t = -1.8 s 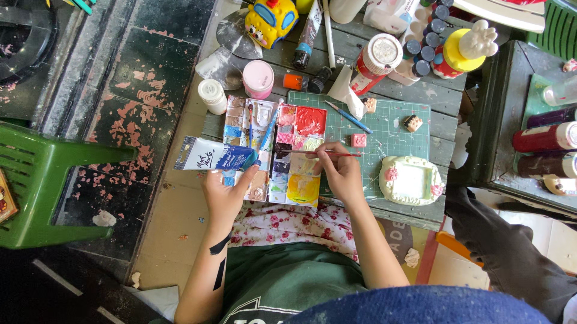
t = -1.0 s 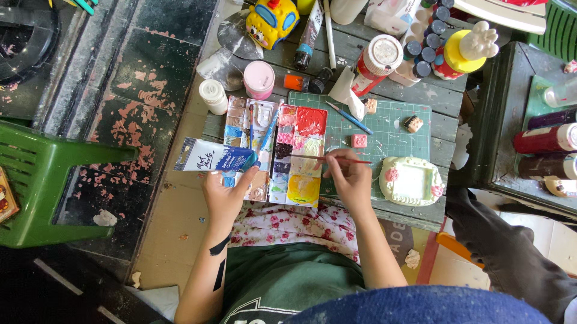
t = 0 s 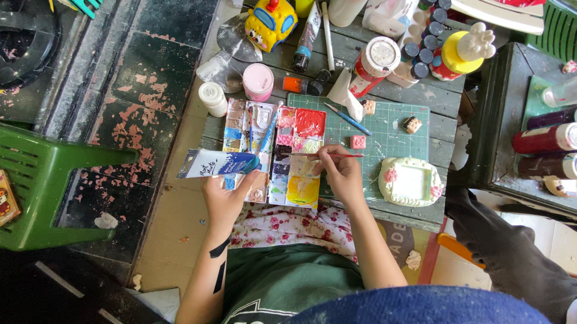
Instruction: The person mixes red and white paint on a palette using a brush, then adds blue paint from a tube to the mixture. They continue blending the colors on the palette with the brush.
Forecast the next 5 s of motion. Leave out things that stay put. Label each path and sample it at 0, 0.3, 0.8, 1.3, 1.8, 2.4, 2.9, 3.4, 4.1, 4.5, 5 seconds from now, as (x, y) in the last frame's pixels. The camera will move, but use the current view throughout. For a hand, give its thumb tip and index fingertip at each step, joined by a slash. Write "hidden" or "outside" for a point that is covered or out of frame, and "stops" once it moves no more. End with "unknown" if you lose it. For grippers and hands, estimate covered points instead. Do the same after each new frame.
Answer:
right hand: (323, 153)/(319, 155) (324, 158)/(321, 157) (323, 157)/(322, 155) (320, 157)/(317, 157) (323, 159)/(320, 159) (334, 156)/(334, 155) (324, 160)/(324, 158) (321, 158)/(319, 158) (326, 164)/(326, 160) (325, 167)/(327, 167) (322, 157)/(321, 158)

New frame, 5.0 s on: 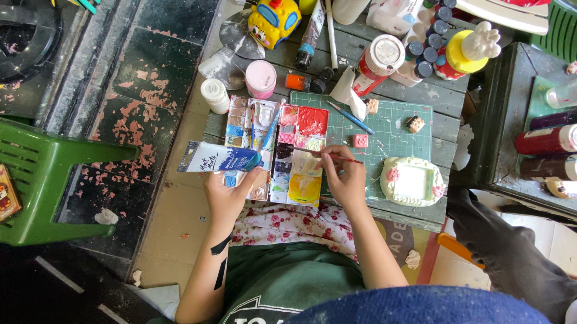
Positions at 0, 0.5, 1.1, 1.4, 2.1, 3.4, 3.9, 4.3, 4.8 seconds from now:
blue acrylic paint tube: (220, 158) (218, 160) (218, 162) (222, 156) (261, 161) (275, 127) (274, 126) (274, 125) (269, 123)
thin red paintbrush: (326, 155) (325, 152) (327, 161) (327, 164) (330, 167) (325, 160) (323, 159) stops
left hand: (257, 168)/(246, 159) (256, 169)/(246, 160) (256, 170)/(246, 161) (258, 170)/(245, 161) (279, 163)/(278, 152) (286, 157)/(281, 147) (287, 155)/(283, 147) (285, 143)/(280, 127) (283, 147)/(275, 124)
right hand: (324, 155)/(324, 156) (326, 151)/(322, 153) (326, 160)/(324, 160) (326, 164)/(325, 163) (331, 166)/(330, 164) (326, 161)/(328, 159) (326, 157)/(326, 156) stops

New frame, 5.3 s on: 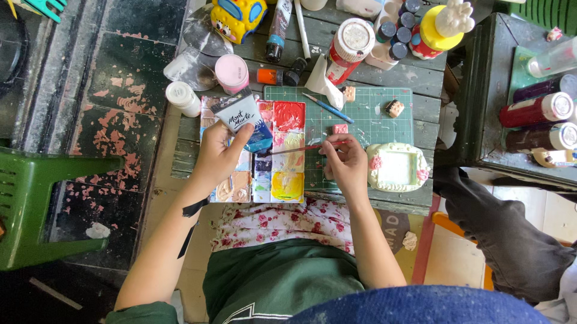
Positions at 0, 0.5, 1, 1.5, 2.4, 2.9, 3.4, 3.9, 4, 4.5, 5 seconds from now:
blue acrylic paint tube: (243, 120) (241, 119) (260, 120) (256, 121) (254, 137) (261, 145) (261, 146) (260, 148) (261, 150) (263, 153) (264, 157)
left hand: (250, 129)/(254, 125) (248, 127)/(250, 124) (265, 133)/(257, 127) (262, 153)/(249, 132) (248, 150)/(249, 136) (246, 152)/(246, 135) (246, 154)/(246, 140) (243, 150)/(247, 138) (243, 151)/(245, 138) (244, 151)/(248, 139) (244, 153)/(248, 142)
right hand: (326, 145)/(329, 143) (341, 148)/(342, 140) (268, 135)/(269, 108) (258, 111)/(264, 110) (267, 148)/(264, 129) (274, 150)/(264, 133) (272, 150)/(263, 136) (279, 151)/(266, 135) (279, 152)/(266, 135) (278, 160)/(267, 136) (274, 160)/(267, 138)

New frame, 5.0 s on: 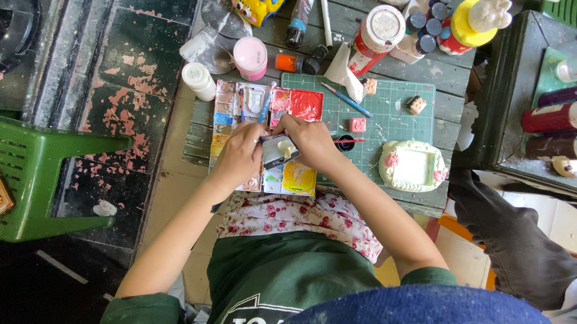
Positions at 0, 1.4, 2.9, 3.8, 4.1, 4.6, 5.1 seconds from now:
blue acrylic paint tube: (278, 148) (251, 104) (200, 153) (198, 154) stops
thin red paintbrush: (327, 142) (316, 144) (320, 145) (314, 150) (320, 147) (322, 146) (318, 145)
left hand: (258, 143)/(263, 132) (257, 132)/(254, 122) (224, 163)/(206, 137) (225, 164)/(202, 137) stops
right hand: (287, 151)/(282, 129) (314, 133)/(315, 114) (329, 141)/(326, 144) (323, 148)/(318, 151) (330, 144)/(324, 147) (332, 144)/(325, 146) (324, 144)/(320, 146)

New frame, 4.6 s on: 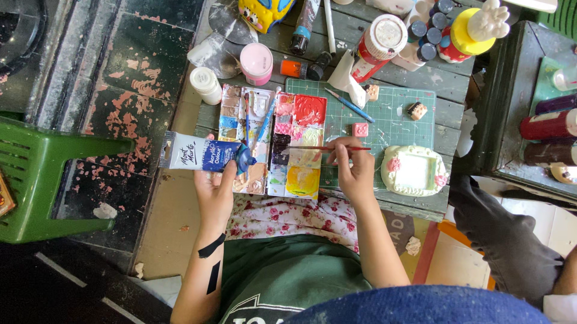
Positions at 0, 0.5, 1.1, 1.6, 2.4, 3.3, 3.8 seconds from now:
right hand: (338, 145)/(332, 147) (331, 145)/(327, 147) stops

